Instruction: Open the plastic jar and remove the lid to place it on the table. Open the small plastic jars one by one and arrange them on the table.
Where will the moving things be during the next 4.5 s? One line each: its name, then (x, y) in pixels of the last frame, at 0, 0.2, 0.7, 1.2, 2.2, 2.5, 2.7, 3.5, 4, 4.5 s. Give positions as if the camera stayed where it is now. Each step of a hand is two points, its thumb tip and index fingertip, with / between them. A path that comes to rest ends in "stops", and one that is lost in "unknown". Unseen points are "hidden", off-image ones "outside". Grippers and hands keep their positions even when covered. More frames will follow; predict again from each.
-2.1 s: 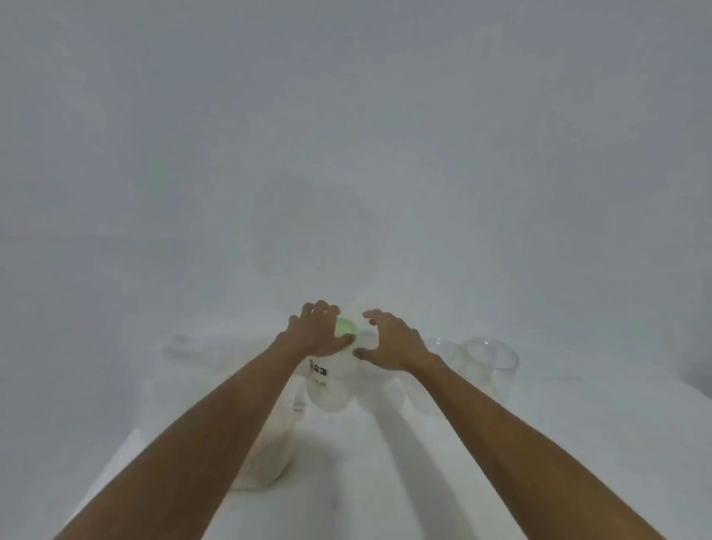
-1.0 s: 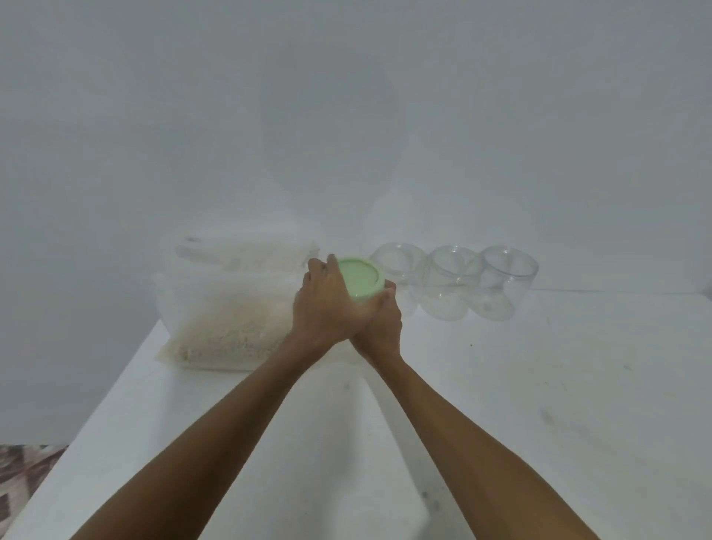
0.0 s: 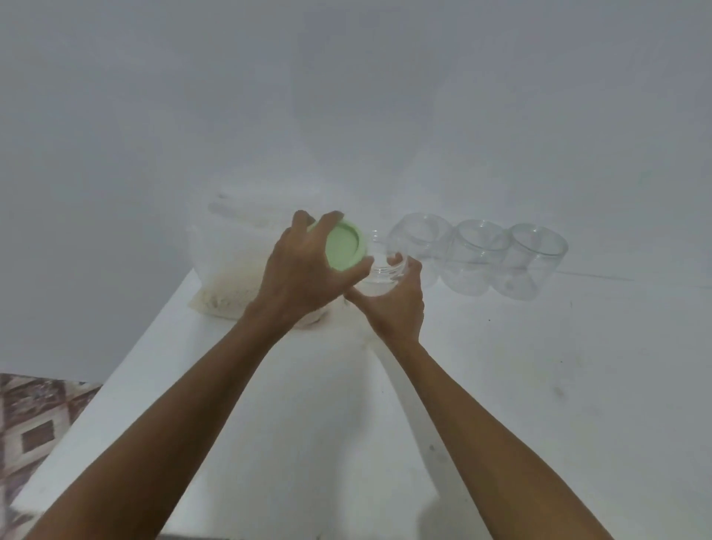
green jar lid: (339, 246) (289, 315) (213, 350) (206, 352) (198, 358) stops
large labeled plastic jar: (376, 284) (369, 284) (314, 323) stops
small clear plastic jar: (421, 245) (421, 245) (421, 245) (416, 249) (402, 371) (415, 406) (412, 398) (419, 381) (398, 344) (398, 344)
clear round lid: (424, 228) (424, 228) (424, 228) (421, 227) (406, 347) (418, 385) (413, 372) (425, 401) (304, 440) (302, 434)
left hand: (372, 260)/(339, 216) (319, 330)/(292, 288) (244, 356)/(225, 331) (232, 359)/(221, 339) (378, 388)/(379, 362) (438, 430)/(441, 356) (454, 411)/(428, 332) (457, 437)/(451, 357) (339, 484)/(343, 415) (326, 460)/(335, 409)
right hand: (338, 282)/(393, 257) (336, 277)/(392, 253) (276, 336)/(332, 279) (397, 240)/(424, 214) (376, 391)/(428, 318) (388, 439)/(412, 358) (375, 413)/(415, 349) (397, 381)/(420, 344) (420, 340)/(435, 296) (451, 266)/(473, 224)

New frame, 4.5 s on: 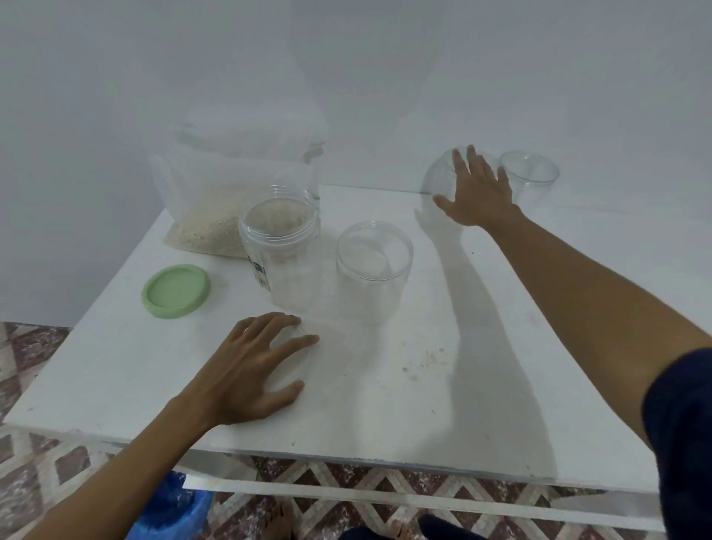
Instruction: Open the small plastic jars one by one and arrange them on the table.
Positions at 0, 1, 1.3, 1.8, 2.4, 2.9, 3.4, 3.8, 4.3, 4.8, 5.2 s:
small clear plastic jar: (458, 187) (473, 269) (487, 308) (473, 324) (463, 330) (459, 288) (439, 281) stops
small clear plastic jar: (522, 187) (522, 187) (522, 187) (522, 187) (522, 187) (522, 187) (522, 187) (520, 188) (519, 213) (525, 290) (541, 360)
clear round lid: (467, 163) (478, 247) (493, 286) (479, 298) (468, 306) (413, 360) (350, 358) stops
clear round lid: (528, 167) (528, 167) (528, 167) (528, 167) (528, 167) (528, 167) (528, 167) (530, 167) (526, 191) (533, 268) (551, 336)
left hand: (303, 380)/(313, 336) (445, 313)/(453, 304) (505, 298)/(503, 257) (530, 322)/(498, 271) (503, 346)/(478, 286) (444, 401)/(451, 334) (384, 396)/(387, 342) (380, 392)/(386, 340) (383, 387)/(387, 338) (481, 351)/(489, 337) (583, 382)/(571, 315)
right hand: (435, 196)/(460, 150) (438, 267)/(461, 246) (454, 309)/(501, 273) (433, 331)/(469, 292) (417, 356)/(456, 297) (430, 314)/(481, 259) (494, 203)/(502, 189) (496, 189)/(525, 160) (486, 204)/(517, 189) (492, 284)/(543, 246) (508, 380)/(579, 293)

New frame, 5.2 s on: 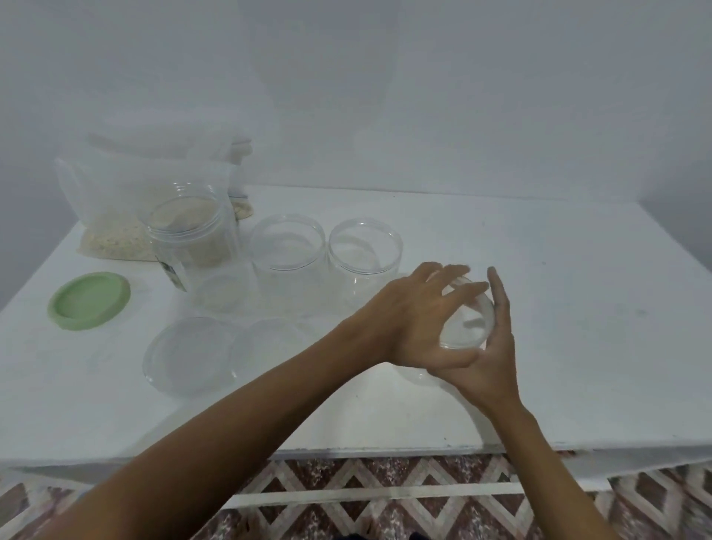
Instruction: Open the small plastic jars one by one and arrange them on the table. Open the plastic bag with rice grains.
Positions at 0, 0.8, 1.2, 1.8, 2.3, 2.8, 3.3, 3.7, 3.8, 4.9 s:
small clear plastic jar: (451, 335) (437, 329) (438, 333) (447, 287) (420, 269) stops
clear round lid: (456, 312) (442, 303) (444, 306) (373, 363) (343, 350) stops
zip bag of rice grains: (145, 207) (145, 207) (145, 207) (145, 207) (145, 207) (145, 207) (145, 207) (133, 209) (132, 209) (110, 190)
left hand: (479, 350)/(474, 290) (479, 331)/(468, 302) (484, 342)/(467, 250) (403, 405)/(401, 328) (363, 374)/(363, 321) (130, 122)/(146, 132) (157, 173)/(160, 166) (165, 190)/(141, 194) (171, 192)/(149, 192) (132, 141)/(121, 124)
right hand: (418, 357)/(482, 270) (387, 339)/(459, 268) (393, 336)/(483, 272) (410, 291)/(479, 252) (394, 260)/(450, 224) (183, 150)/(192, 132) (180, 180)/(197, 162) (194, 185)/(191, 183) (194, 189)/(192, 184) (142, 128)/(151, 124)

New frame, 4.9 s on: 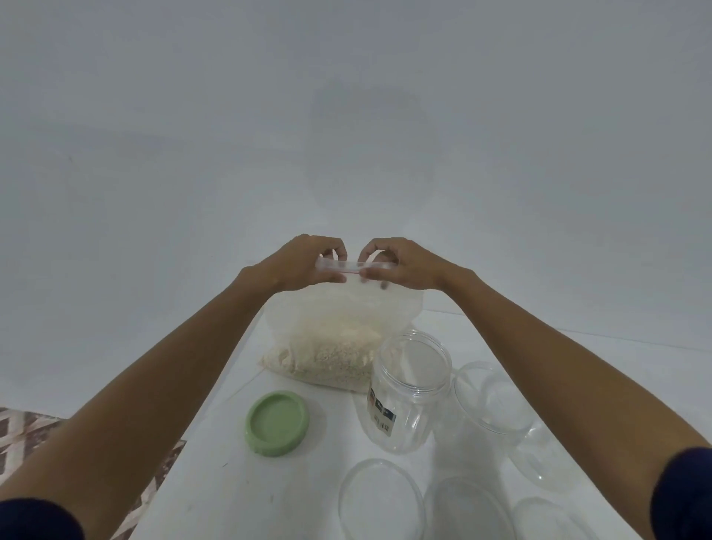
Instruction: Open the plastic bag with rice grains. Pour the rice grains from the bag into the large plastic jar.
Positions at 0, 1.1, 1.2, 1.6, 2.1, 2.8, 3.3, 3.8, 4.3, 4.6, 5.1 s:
zip bag of rice grains: (337, 328) (336, 326) (334, 327) (340, 325) (370, 258) (593, 213) (616, 238) (577, 279) (591, 295) (591, 295) (577, 293)
left hand: (346, 280)/(339, 266) (339, 316)/(327, 303) (343, 312)/(334, 301) (358, 285)/(355, 266) (374, 193)/(376, 193) (577, 90)/(572, 87) (523, 165)/(511, 184) (460, 232)/(464, 245) (447, 268)/(457, 277) (436, 278)/(446, 283) (430, 292)/(434, 286)
right hand: (362, 273)/(365, 268) (370, 242)/(366, 249) (366, 242)/(362, 248) (364, 260)/(363, 263) (434, 223)/(474, 214) (629, 266)/(543, 230) (684, 264)/(583, 245) (636, 289)/(566, 273) (634, 289)/(593, 263) (643, 286)/(608, 263) (639, 281)/(593, 261)

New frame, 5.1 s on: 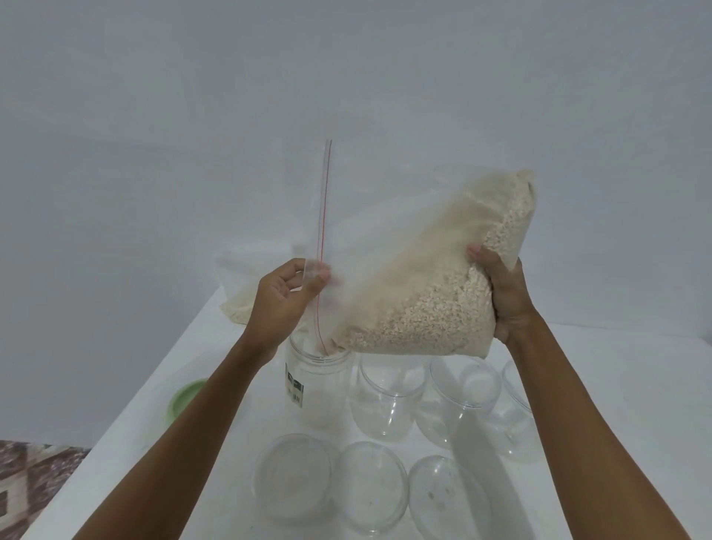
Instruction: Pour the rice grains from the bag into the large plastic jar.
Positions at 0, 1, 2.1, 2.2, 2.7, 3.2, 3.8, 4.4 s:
zip bag of rice grains: (417, 261) (392, 255) (378, 254) (378, 254) (377, 256) (376, 255) (372, 251) (362, 242)
left hand: (325, 272)/(329, 267) (315, 286)/(310, 268) (303, 289)/(310, 278) (303, 290)/(309, 279) (303, 291)/(310, 278) (302, 290)/(308, 279) (299, 292)/(305, 279) (297, 288)/(301, 277)
right hand: (467, 250)/(458, 240) (439, 242)/(436, 227) (418, 236)/(433, 220) (418, 234)/(433, 217) (423, 221)/(430, 206) (428, 205)/(432, 190) (427, 188)/(425, 177) (418, 173)/(416, 157)

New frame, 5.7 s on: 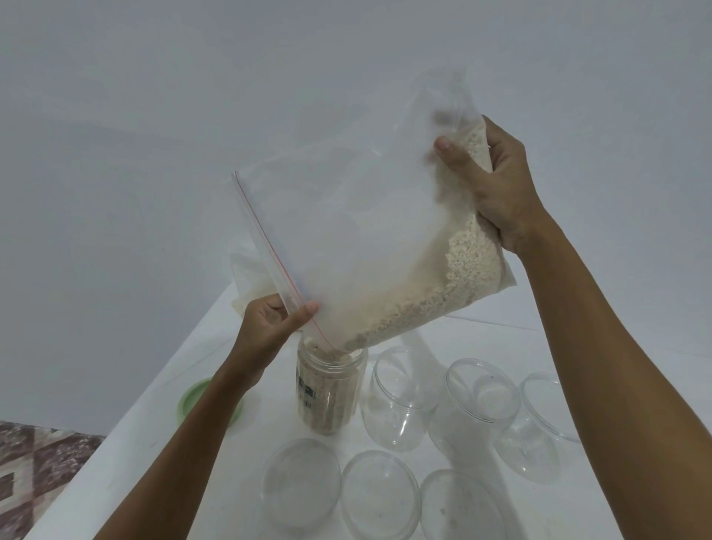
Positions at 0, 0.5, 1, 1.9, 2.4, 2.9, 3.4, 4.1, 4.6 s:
zip bag of rice grains: (378, 223) (385, 216) (381, 217) (385, 209) (395, 204) (397, 193) (396, 191) (421, 203) (441, 215)
left hand: (316, 307)/(320, 300) (325, 307)/(327, 298) (322, 312)/(326, 298) (325, 312)/(331, 300) (334, 313)/(339, 294) (343, 312)/(343, 296) (341, 310)/(344, 292) (341, 300)/(345, 302) (348, 298)/(351, 288)
right hand: (438, 140)/(433, 125) (445, 128)/(440, 116) (439, 129)/(435, 118) (433, 112)/(426, 100) (446, 104)/(437, 91) (448, 87)/(439, 80) (444, 85)/(436, 82) (485, 108)/(478, 96) (519, 127)/(511, 114)

